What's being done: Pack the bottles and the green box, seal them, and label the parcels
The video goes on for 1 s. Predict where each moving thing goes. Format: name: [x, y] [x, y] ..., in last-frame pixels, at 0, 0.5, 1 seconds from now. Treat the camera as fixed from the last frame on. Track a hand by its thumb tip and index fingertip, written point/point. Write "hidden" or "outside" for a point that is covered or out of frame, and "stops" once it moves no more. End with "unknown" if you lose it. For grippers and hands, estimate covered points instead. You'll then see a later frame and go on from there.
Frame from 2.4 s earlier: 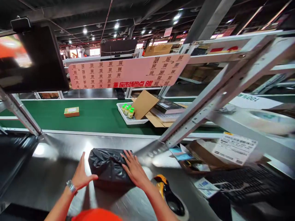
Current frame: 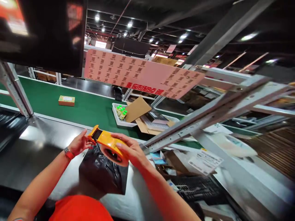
orange tape dispenser: [110, 147] [98, 146] [122, 160]
left hand: [88, 128]/[94, 136] [83, 139]/[83, 144] [79, 152]/[78, 152]
right hand: [116, 143]/[110, 137] [91, 148]/[91, 138] [119, 161]/[112, 152]

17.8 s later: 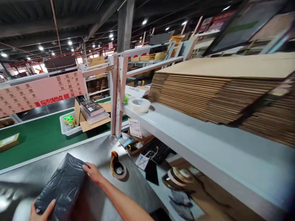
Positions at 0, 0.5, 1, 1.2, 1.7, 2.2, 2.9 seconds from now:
black plastic-wrapped parcel: [62, 189] [74, 196] [77, 193] [76, 188] stops
white shipping label: [135, 128] [135, 128] [113, 152] [79, 187] [42, 203] [31, 211] [71, 200]
right hand: [82, 168]/[82, 171] [132, 148]/[138, 144] [106, 157]/[112, 161] [86, 192]/[84, 197] [67, 207]/[71, 187] [74, 184]/[81, 176] [67, 209]/[72, 211]

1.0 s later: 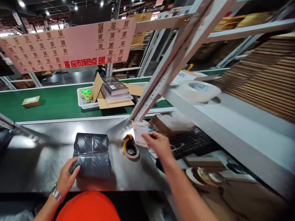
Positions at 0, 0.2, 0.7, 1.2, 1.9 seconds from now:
white shipping label: [141, 134] [99, 153] [66, 155] [59, 158] [92, 160]
left hand: [78, 166]/[79, 159] [85, 164]/[90, 163] [63, 158]/[64, 163] [64, 155]/[68, 154] [88, 168]/[91, 170]
right hand: [132, 137]/[136, 141] [104, 159]/[102, 161] [85, 163]/[88, 150] [92, 149]/[96, 144] [88, 166]/[90, 167]

